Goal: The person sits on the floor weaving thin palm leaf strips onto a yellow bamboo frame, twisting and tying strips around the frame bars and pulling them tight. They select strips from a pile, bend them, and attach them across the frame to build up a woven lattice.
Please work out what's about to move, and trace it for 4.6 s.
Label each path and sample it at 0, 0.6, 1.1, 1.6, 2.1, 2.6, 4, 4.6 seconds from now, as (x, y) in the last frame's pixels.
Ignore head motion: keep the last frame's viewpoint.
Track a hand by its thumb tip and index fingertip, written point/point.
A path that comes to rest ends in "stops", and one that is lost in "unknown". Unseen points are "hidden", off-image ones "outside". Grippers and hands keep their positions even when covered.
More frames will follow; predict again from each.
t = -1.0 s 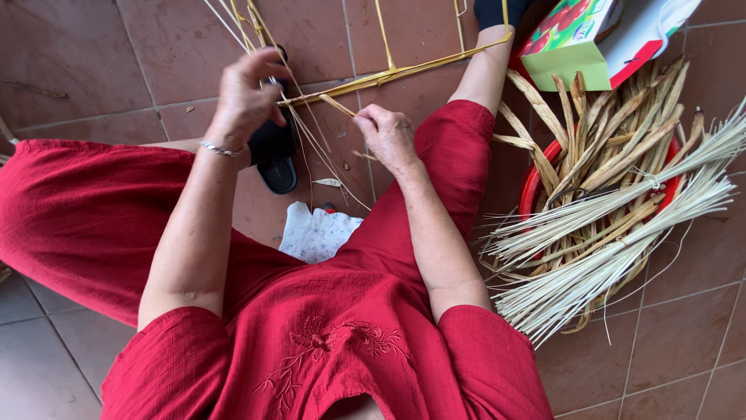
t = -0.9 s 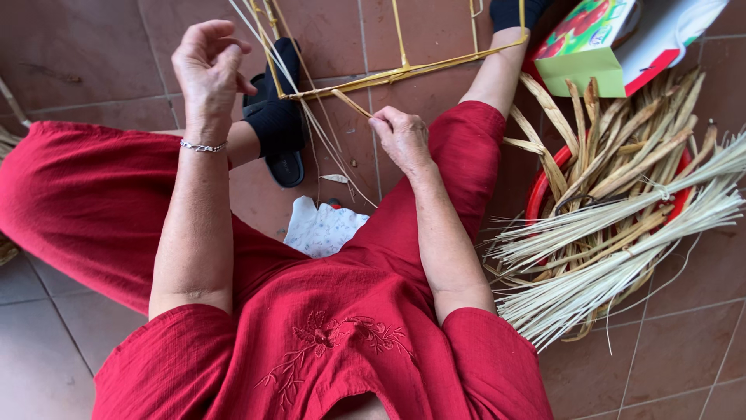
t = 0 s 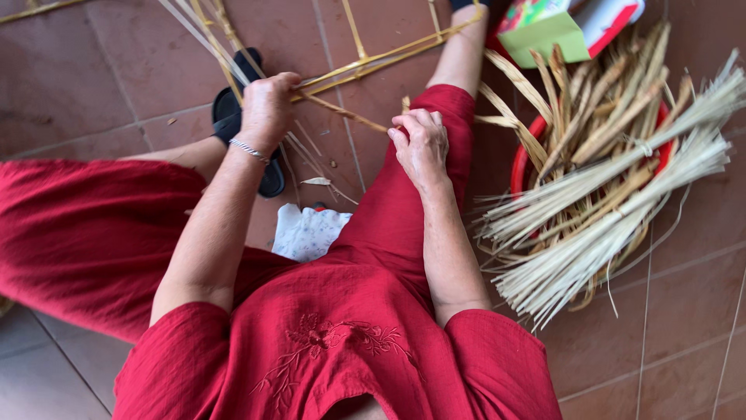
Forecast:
tan dried palm leaf strip: (347, 113) (327, 116) (329, 114) (333, 114) (392, 142) (392, 142) (329, 115) (374, 129)
thin pale strip: hidden hidden hidden (496, 257) (415, 211) (338, 88) (280, 67) (265, 52)
yellow bamboo frame: (353, 41) (323, 72) (325, 72) (332, 74) (359, 67) (359, 67) (359, 67) (359, 46)
left hand: (287, 97)/(298, 78) (247, 104)/(257, 98) (246, 101)/(252, 95) (252, 100)/(254, 90) (373, 210)/(376, 201) (333, 135)/(336, 125) (264, 33)/(264, 22) (290, 85)/(287, 76)
right hand: (392, 130)/(397, 121) (513, 232)/(520, 239) (505, 250)/(503, 252) (508, 240)/(504, 242) (342, 256)/(347, 246) (321, 207)/(323, 197) (320, 120)/(327, 115) (373, 74)/(359, 88)

